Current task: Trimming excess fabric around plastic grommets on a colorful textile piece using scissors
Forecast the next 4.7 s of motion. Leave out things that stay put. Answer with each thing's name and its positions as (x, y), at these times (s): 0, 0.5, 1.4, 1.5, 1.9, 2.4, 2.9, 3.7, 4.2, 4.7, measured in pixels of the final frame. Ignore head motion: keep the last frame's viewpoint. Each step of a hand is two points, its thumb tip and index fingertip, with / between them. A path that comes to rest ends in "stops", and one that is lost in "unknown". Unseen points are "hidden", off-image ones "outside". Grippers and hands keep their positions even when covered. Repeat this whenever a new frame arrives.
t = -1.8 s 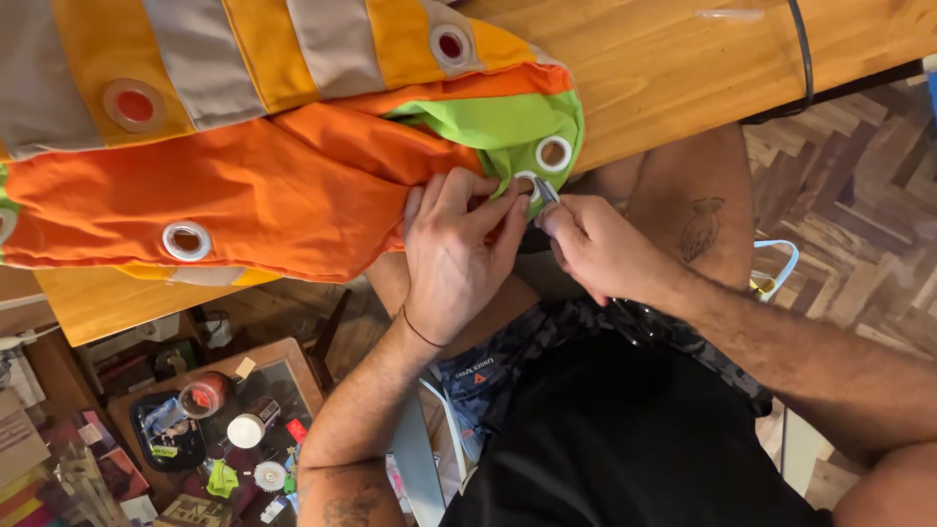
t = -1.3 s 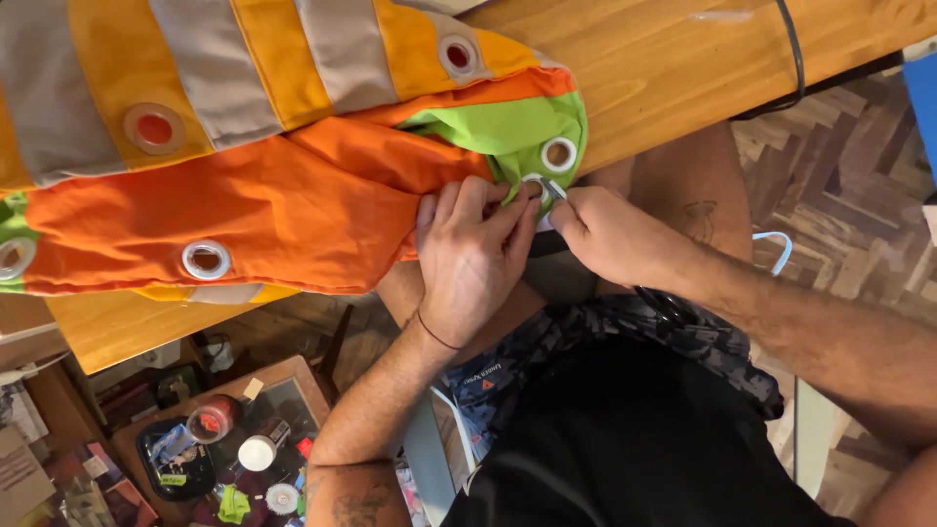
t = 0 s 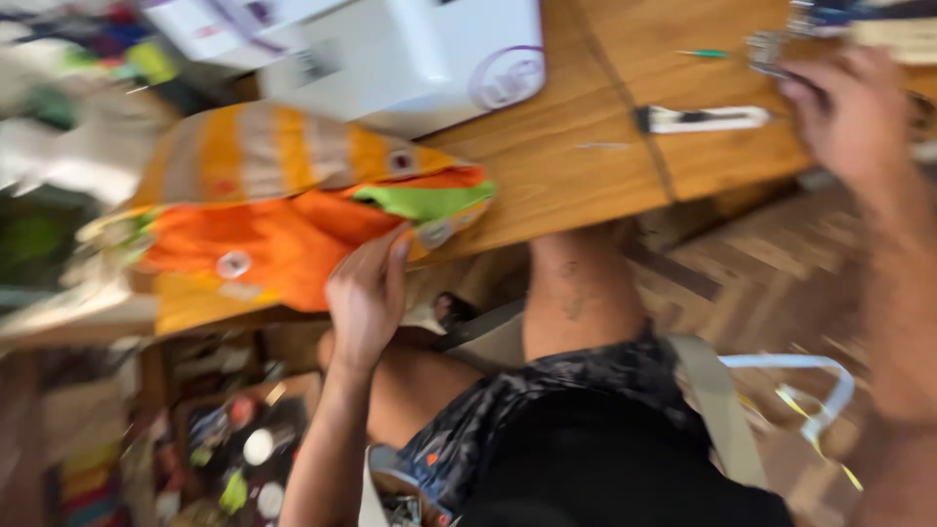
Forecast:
orange, beige and green striped fabric piece with grommets: (300, 212) (277, 212) (235, 334) (229, 339) (235, 358) outside outside (479, 379) (469, 366) (450, 404)
black-handled scissors: (814, 88) (798, 124) (798, 124) (798, 124) (798, 124) (798, 124) (798, 124) (798, 124) (798, 124) hidden
left hand: (401, 246)/(406, 233) (312, 189)/(340, 208) (78, 366)/(129, 404) (71, 379)/(127, 416) (176, 386)/(164, 353) outside outside (417, 387)/(422, 402) (408, 393)/(419, 384) (424, 449)/(441, 427)

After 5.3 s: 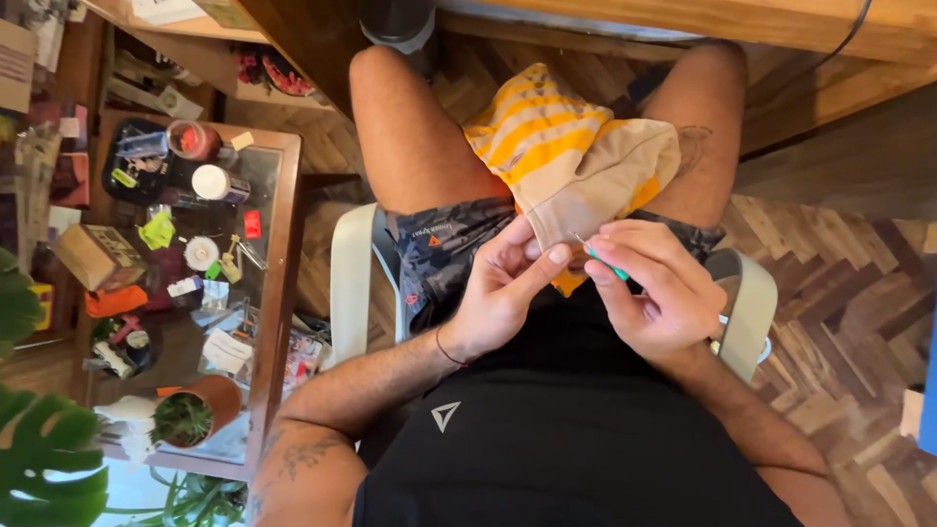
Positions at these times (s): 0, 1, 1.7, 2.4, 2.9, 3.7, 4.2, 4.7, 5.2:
orange, beige and green striped fabric piece with grommets: (574, 164) (575, 144) (570, 147) stops
green-handled seam ripper: (602, 259) (592, 222) (588, 221) (581, 231) (577, 231) (571, 230) (571, 233) (579, 236) (585, 239)
left hand: (567, 248)/(569, 193) (564, 227)/(569, 171) (558, 223)/(559, 165) (561, 229)/(561, 170) (564, 237)/(559, 175) (552, 221)/(549, 180) (558, 230)/(549, 178) (560, 228)/(550, 173) (569, 236)/(555, 174)
right hand: (581, 253)/(596, 243) (590, 229)/(594, 233) (591, 228)/(594, 212) (581, 241)/(589, 234) (578, 241)/(587, 236) (577, 245)/(584, 238) (575, 246)/(582, 245) (583, 254)/(589, 248) (580, 251)/(599, 246)

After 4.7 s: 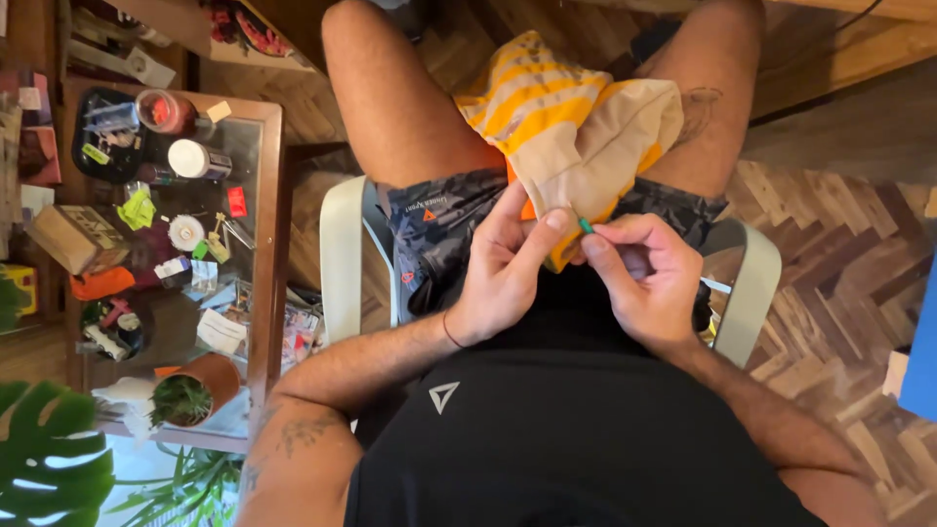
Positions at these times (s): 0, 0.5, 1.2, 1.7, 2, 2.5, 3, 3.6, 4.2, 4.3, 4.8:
orange, beige and green striped fabric piece with grommets: (571, 135) (575, 139) (568, 137) (571, 136) (575, 133) (570, 138) (569, 135) (580, 132) (582, 134) (584, 133) (582, 157)
green-handled seam ripper: (584, 224) (591, 231) (582, 225) (582, 226) (584, 222) (665, 187) (608, 200) (598, 200) (579, 184) (579, 185) (584, 202)
left hand: (565, 218)/(555, 157) (574, 227)/(560, 160) (570, 235)/(560, 170) (568, 240)/(565, 178) (568, 244)/(564, 180) (564, 239)/(565, 173) (562, 237)/(571, 190) (555, 233)/(551, 154) (577, 202)/(576, 188) (579, 210)/(576, 195) (577, 226)/(580, 208)
right hand: (588, 243)/(595, 236) (586, 243)/(606, 237) (582, 232)/(596, 241) (584, 230)/(598, 239) (585, 230)/(596, 238) (670, 198)/(677, 192) (617, 191)/(619, 187) (615, 194)/(611, 188) (602, 180)/(585, 173) (601, 184)/(585, 178) (602, 197)/(589, 191)

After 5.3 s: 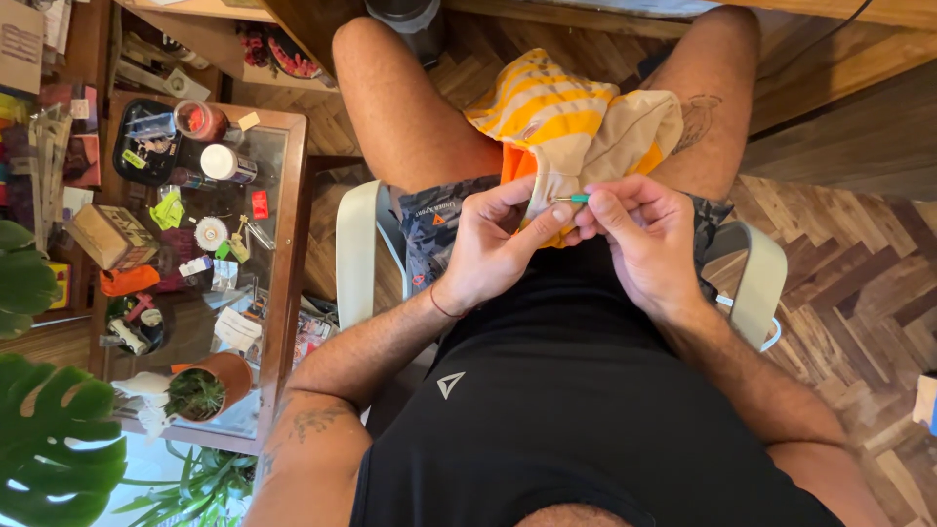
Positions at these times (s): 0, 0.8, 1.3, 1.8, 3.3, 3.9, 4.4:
orange, beige and green striped fabric piece with grommets: (574, 132) (578, 130) (573, 134) (574, 136) (619, 92) (609, 82) (604, 82)
green-handled seam ripper: (578, 198) (594, 200) (636, 171) (638, 166) outside (649, 18) (663, 20)
left hand: (578, 214)/(583, 195) (583, 214)/(584, 186) (548, 193)/(546, 159) (539, 181)/(544, 151) (615, 4)/outside (620, 0)/outside (626, 3)/outside
right hand: (592, 196)/(586, 189) (609, 195)/(600, 187) (655, 167)/(651, 160) (655, 155)/(646, 152) outside outside outside

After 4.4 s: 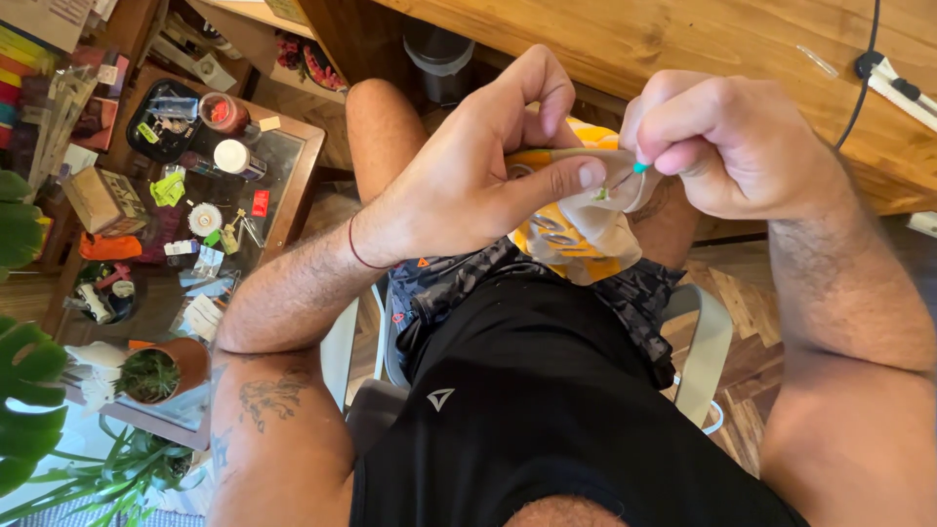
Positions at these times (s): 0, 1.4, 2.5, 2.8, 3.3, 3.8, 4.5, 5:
orange, beige and green striped fabric piece with grommets: (578, 217) (579, 205) (577, 201) (575, 197) (574, 198) (574, 197) (577, 197) (578, 203)
green-handled seam ripper: (638, 168) (602, 166) (597, 155) (596, 143) (602, 134) (594, 154) (599, 156) (589, 185)
left hand: (605, 165)/(542, 136) (589, 156)/(524, 132) (580, 193)/(522, 127) (583, 192)/(522, 127) (583, 181)/(518, 117) (584, 185)/(519, 120) (582, 188)/(520, 128) (584, 180)/(520, 146)
right hand: (666, 156)/(648, 144) (599, 142)/(592, 148) (598, 111)/(590, 145) (592, 95)/(585, 136) (602, 90)/(596, 122) (588, 107)/(583, 147) (600, 109)/(585, 147) (588, 146)/(569, 174)

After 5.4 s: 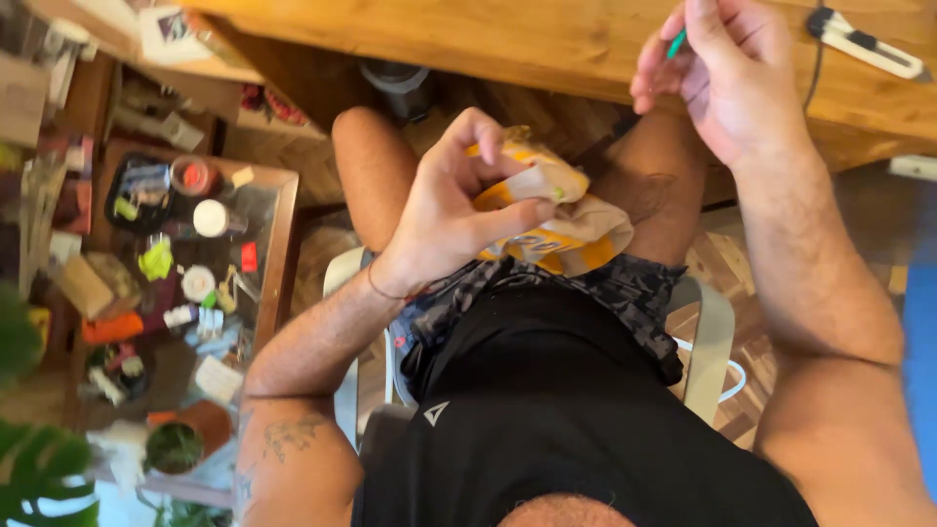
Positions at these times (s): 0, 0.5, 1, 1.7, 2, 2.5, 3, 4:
orange, beige and green striped fabric piece with grommets: (556, 212) (605, 173) (616, 162) (585, 202) (584, 243) (600, 222) (609, 223) (615, 245)
green-handled seam ripper: (676, 45) (748, 39) (722, 19) outside stops
left hand: (547, 207)/(493, 165) (562, 216)/(533, 169) (559, 204)/(542, 176) (587, 100)/(581, 104) (619, 159)/(575, 192) (603, 180)/(615, 171) (660, 146)/(664, 145) (603, 217)/(640, 195)
right hand: (692, 10)/(671, 44) (751, 42)/(749, 13) (657, 3)/outside (604, 124)/(599, 142) (628, 115)/(623, 150) (676, 56)/(684, 87) (651, 44)/(700, 93) (631, 106)/(626, 82)

